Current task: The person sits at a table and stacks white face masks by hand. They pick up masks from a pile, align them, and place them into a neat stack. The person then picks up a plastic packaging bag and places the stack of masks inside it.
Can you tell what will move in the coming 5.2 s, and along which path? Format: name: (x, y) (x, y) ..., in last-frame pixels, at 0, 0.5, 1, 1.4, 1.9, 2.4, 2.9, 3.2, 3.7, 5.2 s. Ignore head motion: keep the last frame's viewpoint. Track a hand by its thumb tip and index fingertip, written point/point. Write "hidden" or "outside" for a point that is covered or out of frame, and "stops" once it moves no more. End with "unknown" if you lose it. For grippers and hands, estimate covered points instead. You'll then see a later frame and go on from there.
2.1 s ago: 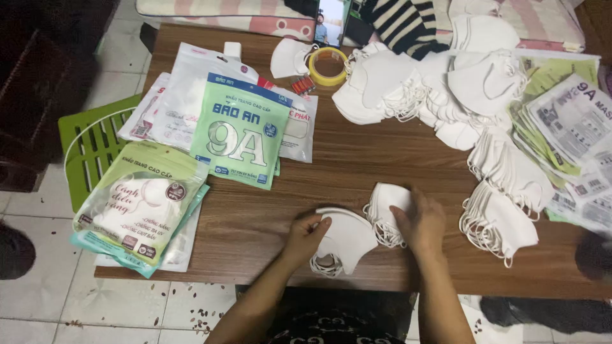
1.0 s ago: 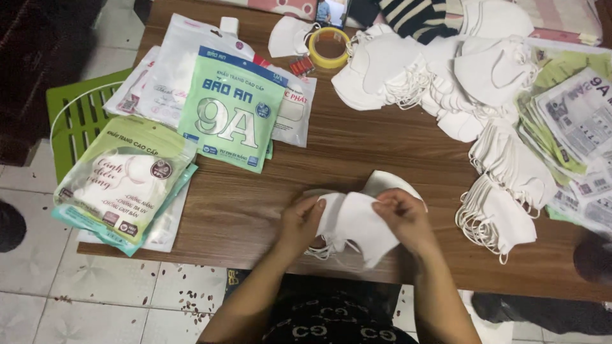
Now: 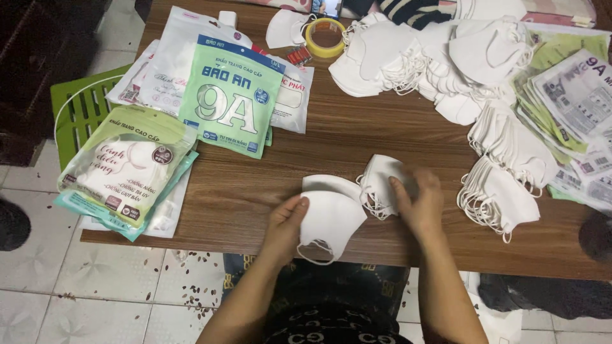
stack of white face masks: (330, 222) (326, 219) (328, 204) (338, 210) (341, 220) (339, 217) (330, 209) (338, 215) stops
white face mask: (331, 220) (327, 218) (328, 202) hidden hidden hidden hidden hidden hidden hidden
white face mask: (385, 179) (389, 178) (406, 189) (343, 207) (342, 218) (341, 215) (330, 207) hidden hidden hidden
white face mask: hidden hidden hidden (394, 174) (394, 174) (385, 179) (386, 200) (341, 212) (341, 211) hidden
white face mask: hidden hidden hidden hidden hidden hidden hidden (390, 174) (390, 174) (344, 210)
left hand: (306, 201)/(313, 197) (294, 197)/(304, 193) (304, 185)/(311, 182) (319, 186)/(327, 185) (322, 202)/(329, 199) (312, 195)/(319, 192) (312, 194)/(319, 191) (319, 191)/(326, 188) (323, 194)/(329, 190) (316, 190)/(323, 189)
right hand: (392, 180)/(405, 169) (384, 185)/(410, 161) (426, 182)/(432, 177) (357, 194)/(356, 188) (354, 202)/(355, 193) (385, 186)/(405, 161) (402, 185)/(407, 180) (357, 199)/(358, 192) (361, 188)/(363, 182) (358, 194)/(359, 190)

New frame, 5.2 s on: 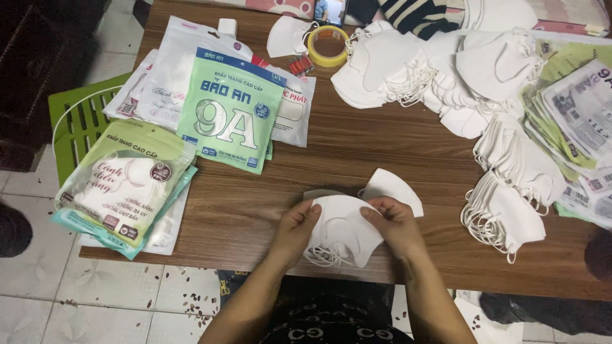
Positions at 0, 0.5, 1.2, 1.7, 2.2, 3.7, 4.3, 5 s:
stack of white face masks: (342, 229) (340, 226) (338, 225) (337, 227) (340, 231) (355, 236) (316, 220) (336, 212)
small stack of white face masks: (323, 195) (323, 195) (323, 195) (323, 195) (323, 195) (323, 195) (354, 196) (398, 198)
white face mask: (394, 191) (394, 191) (385, 192) (396, 202) (341, 231) hidden hidden hidden
white face mask: hidden hidden hidden hidden (393, 193) (363, 236) hidden hidden
left hand: (318, 207)/(325, 204) (320, 207)/(325, 203) (317, 207)/(322, 202) (316, 207)/(323, 204) (320, 209)/(328, 205) (334, 212)/(341, 206) (281, 204)/(286, 198) (312, 197)/(315, 185)
right hand: (360, 211)/(362, 207) (381, 196)/(384, 191) (386, 199)/(405, 177) (418, 195)/(425, 190) (357, 214)/(359, 207) (375, 218)/(380, 210) (372, 204)/(371, 199) (380, 209)/(381, 203)

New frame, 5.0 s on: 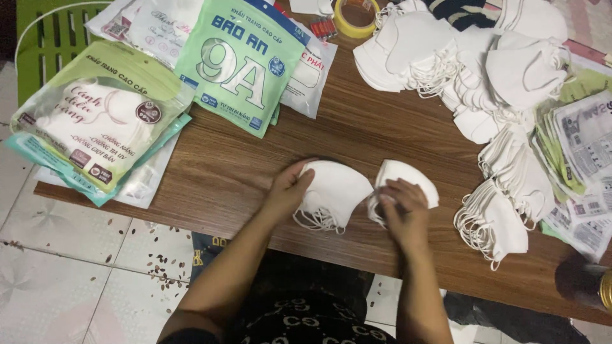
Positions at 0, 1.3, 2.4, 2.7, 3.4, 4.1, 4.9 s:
stack of white face masks: (334, 192) (337, 196) (338, 205) (333, 205) (336, 204) (331, 209) (341, 213)
small stack of white face masks: (404, 187) (416, 193) stops
white face mask: hidden (399, 190) (341, 209) (334, 206) (338, 204) hidden hidden
white face mask: hidden hidden hidden hidden (402, 189) (364, 210) (343, 212)
left hand: (313, 172)/(317, 160) (321, 187)/(331, 172) (323, 187)/(329, 177) (321, 186)/(326, 181) (321, 184)/(326, 183) (327, 187)/(333, 188) (331, 192)/(335, 191)
right hand: (380, 197)/(382, 191) (415, 184)/(422, 183) (355, 189)/(357, 182) (357, 183)/(360, 179) (400, 188)/(425, 170) (376, 197)/(380, 189) (357, 192)/(356, 191)

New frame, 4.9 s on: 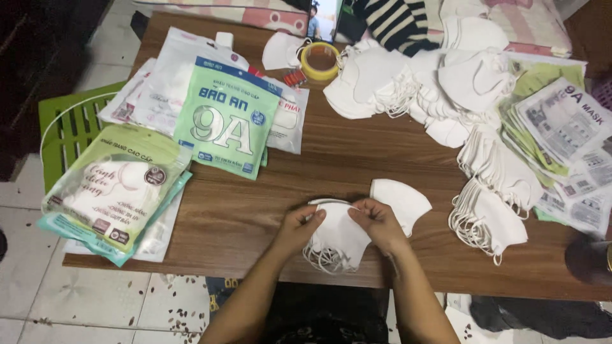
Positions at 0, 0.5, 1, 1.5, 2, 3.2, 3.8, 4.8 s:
white face mask: hidden hidden (390, 202) (390, 202) (375, 220) (339, 230) (340, 227) hidden
white face mask: hidden hidden hidden hidden hidden (387, 203) (391, 205) (341, 228)
right hand: (349, 212)/(350, 212) (347, 213)/(348, 208) (382, 205)/(409, 180) (391, 202)/(402, 192) (392, 200)/(392, 196) (387, 203)/(404, 185) (403, 201)/(412, 206) (387, 203)/(406, 182)

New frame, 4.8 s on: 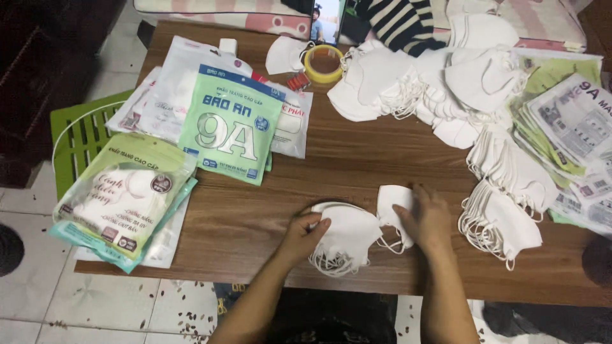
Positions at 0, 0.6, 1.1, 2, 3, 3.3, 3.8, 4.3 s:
stack of white face masks: (345, 235) (345, 234) (335, 234) (349, 234) (343, 224) (347, 229) (354, 256) (348, 242)
white face mask: (395, 206) (396, 214) (378, 238) (351, 231) hidden hidden hidden hidden
white face mask: hidden hidden hidden (395, 255) (409, 246) (404, 252) (359, 251) (350, 244)
left hand: (327, 219)/(332, 221) (333, 229)/(334, 224) (323, 215)/(329, 217) (325, 216)/(330, 217) (318, 213)/(325, 204) (324, 217)/(331, 208) (344, 237)/(354, 234) (326, 222)/(334, 219)
right hand: (394, 206)/(414, 185) (410, 206)/(418, 202) (386, 216)/(389, 208) (393, 237)/(418, 220) (417, 230)/(423, 215) (411, 238)/(406, 227) (351, 242)/(358, 212) (372, 240)/(380, 211)

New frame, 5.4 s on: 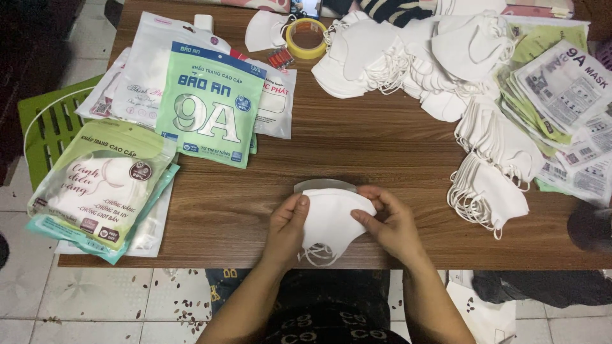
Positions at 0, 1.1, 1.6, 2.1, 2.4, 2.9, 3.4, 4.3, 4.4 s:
stack of white face masks: (333, 222) (322, 229) (313, 234) (315, 227) (243, 205) (305, 206) (317, 205) (315, 210) (319, 212)
stack of white face masks: (323, 185) (323, 185) (323, 185) (323, 185) (321, 209) (372, 181) (381, 182) (389, 177) (389, 177)
white face mask: hidden hidden hidden hidden hidden hidden (385, 176) (344, 210) (331, 211)
left hand: (305, 199)/(318, 197) (310, 208)/(321, 208) (309, 217)/(314, 213) (301, 211)/(305, 196) (234, 194)/(239, 182) (286, 193)/(284, 185) (299, 192)/(297, 178) (294, 190)/(303, 179) (295, 190)/(304, 181)
right hand: (354, 215)/(361, 190) (330, 216)/(333, 211) (315, 215)/(318, 210) (327, 212)/(320, 200) (341, 202)/(339, 189) (353, 204)/(352, 189) (381, 178)/(398, 159) (350, 192)/(353, 182) (337, 193)/(338, 185)

